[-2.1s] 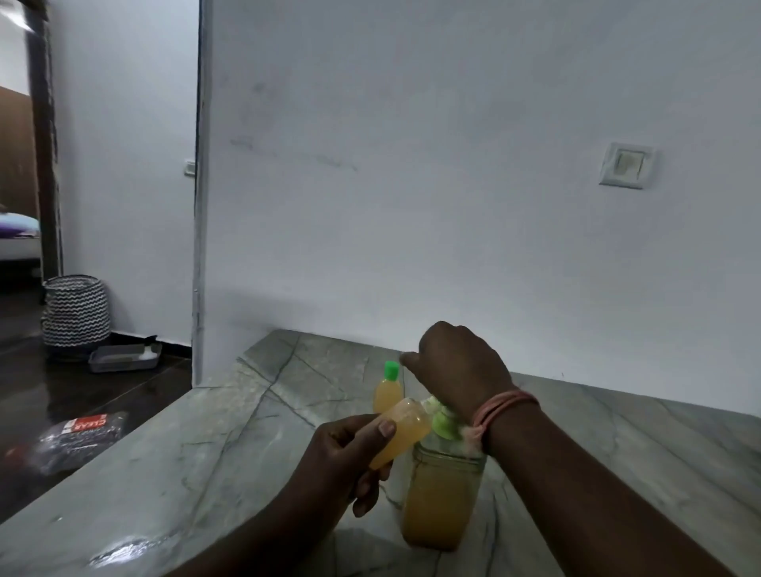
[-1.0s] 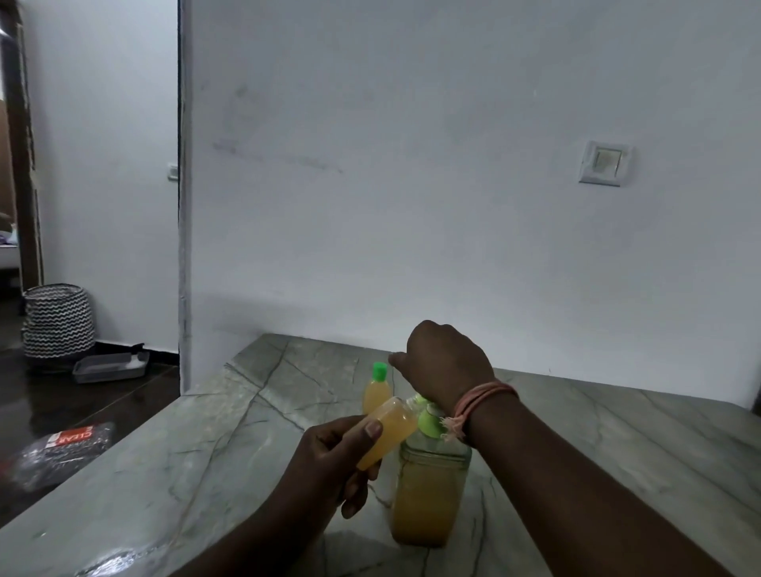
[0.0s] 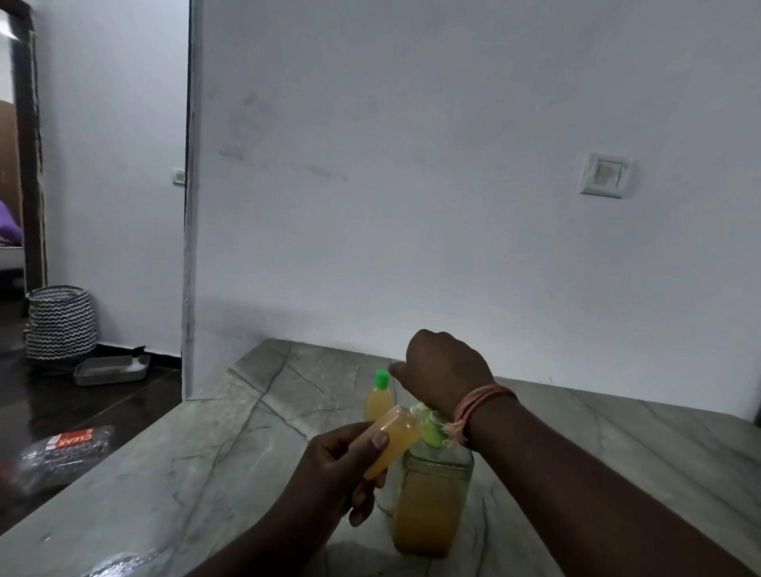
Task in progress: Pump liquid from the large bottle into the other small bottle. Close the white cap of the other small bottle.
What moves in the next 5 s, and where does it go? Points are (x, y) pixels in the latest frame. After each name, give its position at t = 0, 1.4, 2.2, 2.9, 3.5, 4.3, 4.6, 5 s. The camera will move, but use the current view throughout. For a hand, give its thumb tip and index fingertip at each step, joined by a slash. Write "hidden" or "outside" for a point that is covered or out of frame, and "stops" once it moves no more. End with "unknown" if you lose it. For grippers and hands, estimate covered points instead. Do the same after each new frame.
small clear bottle of orange liquid: (390, 440) (387, 439) (389, 439) (316, 394) (294, 383) (340, 398) (341, 400) (340, 406)
small white cap: hidden hidden hidden (321, 459) (332, 414) (348, 347) (350, 355) (349, 362)
large bottle with green pump: (432, 496) (431, 496) (432, 496) (413, 485) stops
left hand: (387, 439)/(401, 437) (388, 437)/(396, 427) (392, 443)/(403, 429) (314, 395)/(324, 386) (294, 386)/(298, 378) (331, 399)/(346, 386) (334, 400)/(346, 390) (341, 403)/(347, 393)
right hand: (392, 361)/(419, 368) (398, 362)/(421, 373) (398, 351)/(417, 378) (340, 338)/(350, 356) (318, 440)/(315, 427) (344, 343)/(329, 339) (349, 355)/(330, 350) (349, 360)/(334, 359)

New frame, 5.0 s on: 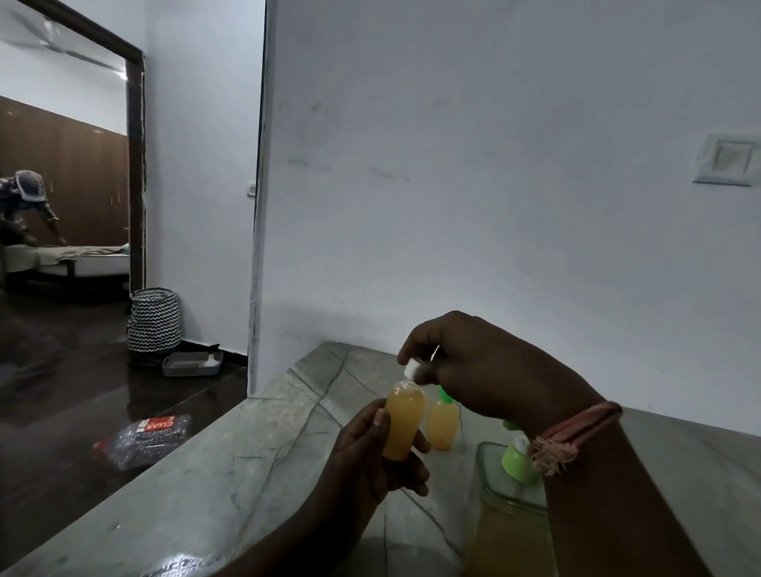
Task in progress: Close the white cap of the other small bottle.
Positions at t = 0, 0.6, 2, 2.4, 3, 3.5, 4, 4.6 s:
small clear bottle of orange liquid: (403, 420) (395, 410) (392, 408) (395, 411) (393, 427) (399, 420) stops
small white cap: (415, 370) (403, 365) (401, 357) (395, 365) (400, 379) (403, 388) stops
large bottle with green pump: (509, 521) (509, 521) (509, 521) (509, 521) (509, 521) (509, 521) (509, 521) (525, 434)
left hand: (406, 417)/(410, 405) (385, 409)/(405, 400) (387, 396)/(403, 396) (366, 393)/(382, 385) (357, 402)/(372, 389) (370, 401)/(388, 393) (503, 543)/(474, 447) (536, 441)/(515, 390)
right hand: (415, 368)/(398, 367) (412, 360)/(392, 359) (392, 363)/(398, 363) (392, 369)/(399, 373) (395, 383)/(397, 380) (409, 364)/(423, 367) (602, 422)/(587, 447) (566, 393)/(535, 403)

